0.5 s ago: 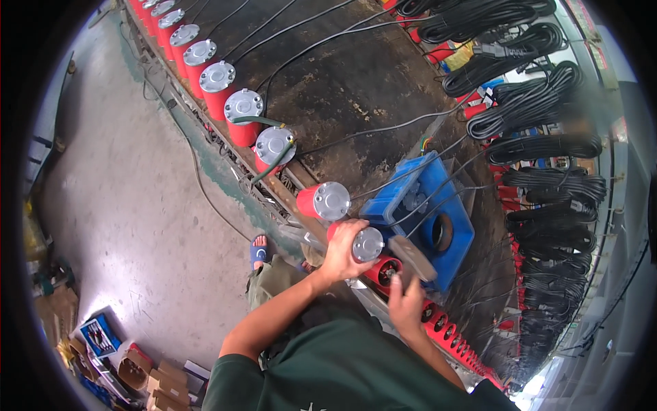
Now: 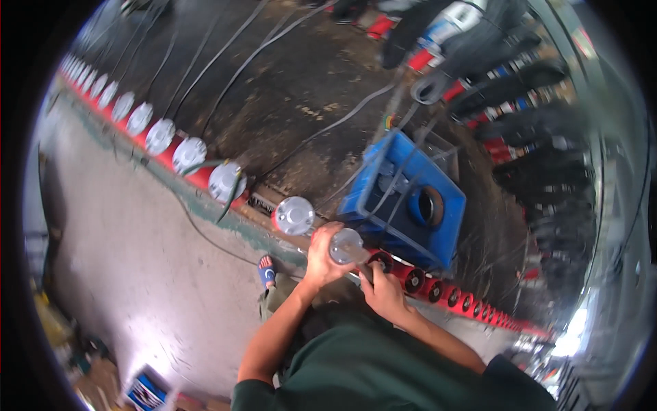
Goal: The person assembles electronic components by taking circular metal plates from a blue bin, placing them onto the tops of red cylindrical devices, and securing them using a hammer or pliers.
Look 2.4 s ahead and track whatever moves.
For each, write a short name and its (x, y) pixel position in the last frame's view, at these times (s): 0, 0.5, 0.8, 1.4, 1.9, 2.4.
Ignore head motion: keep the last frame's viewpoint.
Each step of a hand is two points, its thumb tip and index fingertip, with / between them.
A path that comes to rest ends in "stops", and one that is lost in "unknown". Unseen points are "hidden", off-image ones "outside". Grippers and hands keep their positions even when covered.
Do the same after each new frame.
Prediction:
hammer: (359, 261) (421, 220) (414, 229) (416, 236) stops
round silver metal plate: (401, 184) (401, 184) (395, 182) (415, 224) (409, 241) (418, 238)
thin applicator stick: hidden hidden hidden hidden (406, 198) (444, 206)
left hand: (356, 259)/(342, 227) (355, 247)/(355, 218) (386, 196)/(389, 182) (416, 234)/(414, 209) (406, 255)/(414, 223) (422, 238)/(411, 214)
right hand: (361, 277)/(369, 268) (415, 234)/(418, 233) (402, 230)/(404, 226) (410, 199)/(407, 201) (412, 200)/(412, 199) (449, 212)/(445, 210)

